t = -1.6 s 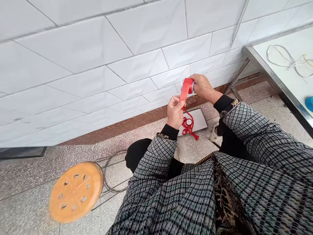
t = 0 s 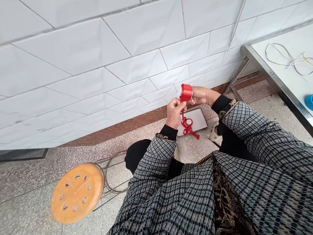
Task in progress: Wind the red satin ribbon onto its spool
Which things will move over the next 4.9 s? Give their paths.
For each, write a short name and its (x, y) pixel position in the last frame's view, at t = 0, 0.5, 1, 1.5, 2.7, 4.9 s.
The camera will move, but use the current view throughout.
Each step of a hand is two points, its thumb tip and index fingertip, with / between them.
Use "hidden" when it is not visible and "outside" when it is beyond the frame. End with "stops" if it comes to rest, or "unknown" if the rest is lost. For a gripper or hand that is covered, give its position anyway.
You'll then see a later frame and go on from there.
white spool wound with red ribbon: (186, 92) (186, 98) (184, 98) (179, 96) (186, 91) hidden
left hand: (188, 100)/(180, 107) (191, 106)/(184, 91) (191, 106)/(181, 91) (186, 103)/(181, 100) (178, 98)/(173, 105) unknown
right hand: (180, 97)/(185, 96) (178, 102)/(185, 101) (178, 104)/(181, 103) (182, 95)/(173, 90) (189, 87)/(182, 84) unknown

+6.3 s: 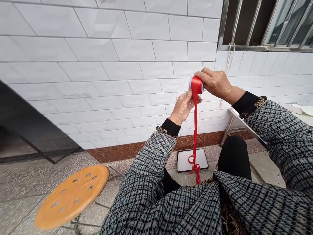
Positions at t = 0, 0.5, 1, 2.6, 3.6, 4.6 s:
white spool wound with red ribbon: (197, 85) (195, 94) (191, 111) (189, 122) (194, 121) (191, 124)
red satin ribbon: (196, 131) (193, 129) (189, 134) (189, 145) (189, 141) (188, 150)
left hand: (189, 85)/(196, 94) (192, 94)/(189, 100) (190, 109)/(188, 114) (191, 123)/(187, 120) (191, 122)/(190, 127) (192, 125)/(189, 122)
right hand: (203, 80)/(194, 76) (199, 89)/(194, 86) (194, 108)/(190, 106) (187, 125)/(188, 125) (196, 120)/(193, 121) (186, 126)/(188, 127)

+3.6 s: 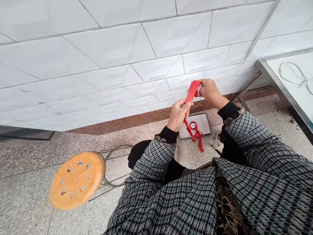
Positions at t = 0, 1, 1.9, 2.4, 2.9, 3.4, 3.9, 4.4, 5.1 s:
white spool wound with red ribbon: (196, 89) (192, 97) (195, 90) (195, 91) (194, 94) (195, 91) (193, 95) (192, 99) (197, 90)
red satin ribbon: (191, 133) (190, 141) (189, 132) (188, 133) (190, 133) (191, 133) (190, 137) (189, 135) (194, 129)
left hand: (194, 100)/(191, 106) (195, 103)/(188, 92) (191, 97)/(193, 106) (191, 99)/(193, 108) (196, 101)/(197, 110) (197, 102)/(197, 110) (196, 103)/(188, 91) (196, 108)/(190, 92) (196, 101)/(194, 106)
right hand: (198, 87)/(193, 88) (184, 100)/(187, 102) (200, 86)/(195, 84) (199, 90)/(192, 89) (189, 96)/(191, 95) (193, 93)/(193, 93) (187, 98)/(191, 98) unknown

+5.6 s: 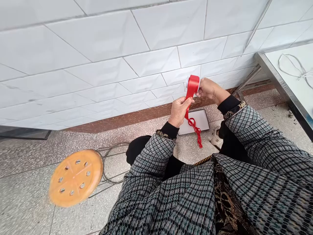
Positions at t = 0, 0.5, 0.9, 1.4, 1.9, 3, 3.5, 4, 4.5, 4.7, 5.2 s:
white spool wound with red ribbon: (194, 84) (191, 91) (191, 94) (189, 90) (193, 84) (188, 91) (194, 84) (191, 87) (191, 86) (192, 85) (191, 90)
red satin ribbon: (191, 123) (190, 126) (189, 127) (191, 124) (191, 120) (192, 124) (189, 125) (190, 122) (192, 120) (185, 126) (189, 124)
left hand: (194, 96)/(193, 102) (194, 99)/(185, 87) (196, 103)/(188, 88) (193, 95)/(188, 95) (195, 97)/(194, 102) (191, 96)/(188, 96) (194, 94)/(193, 101) (194, 95)/(191, 104) (191, 97)/(183, 104) (194, 97)/(189, 100) (193, 99)/(187, 91)
right hand: (192, 88)/(192, 90) (184, 97)/(189, 95) (181, 99)/(189, 101) (193, 86)/(186, 85) (195, 85)/(193, 89) (191, 90)/(185, 86) (200, 83)/(194, 84) (190, 91)/(190, 90) (188, 92)/(189, 93) (188, 91)/(190, 91) (184, 96)/(188, 96)

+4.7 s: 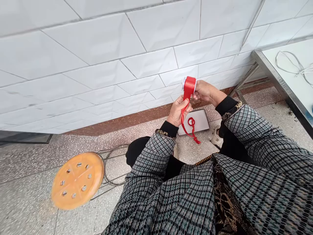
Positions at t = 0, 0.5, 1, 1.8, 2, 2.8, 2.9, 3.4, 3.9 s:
white spool wound with red ribbon: (190, 85) (189, 90) (187, 94) (192, 85) (192, 86) (194, 82) (194, 83) (189, 89) (188, 95)
red satin ribbon: (184, 126) (188, 124) (185, 128) (193, 116) (186, 119) (184, 119) (183, 121) (187, 120) (190, 124)
left hand: (192, 97)/(188, 100) (191, 99)/(185, 91) (192, 102)/(187, 93) (189, 95)/(185, 101) (185, 98)/(183, 102) (188, 97)/(187, 99) (189, 97)/(189, 103) (189, 99)/(187, 103) (193, 103)/(186, 90)
right hand: (186, 91)/(188, 91) (182, 96)/(186, 96) (178, 101)/(186, 102) (192, 82)/(189, 85) (190, 85)/(188, 88) (198, 78)/(193, 76) (196, 79)/(192, 79) (186, 92)/(187, 94) (178, 100)/(184, 101)

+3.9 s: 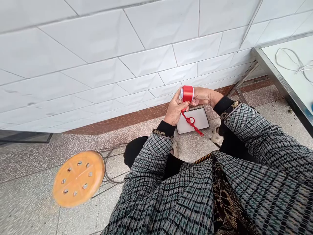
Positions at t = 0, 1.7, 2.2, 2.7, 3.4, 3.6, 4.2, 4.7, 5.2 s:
white spool wound with red ribbon: (187, 93) hidden outside outside (193, 70) (189, 76) (190, 79) (188, 84) (188, 83)
red satin ribbon: (190, 122) hidden (226, 108) (231, 128) (192, 120) (189, 119) (193, 120) stops

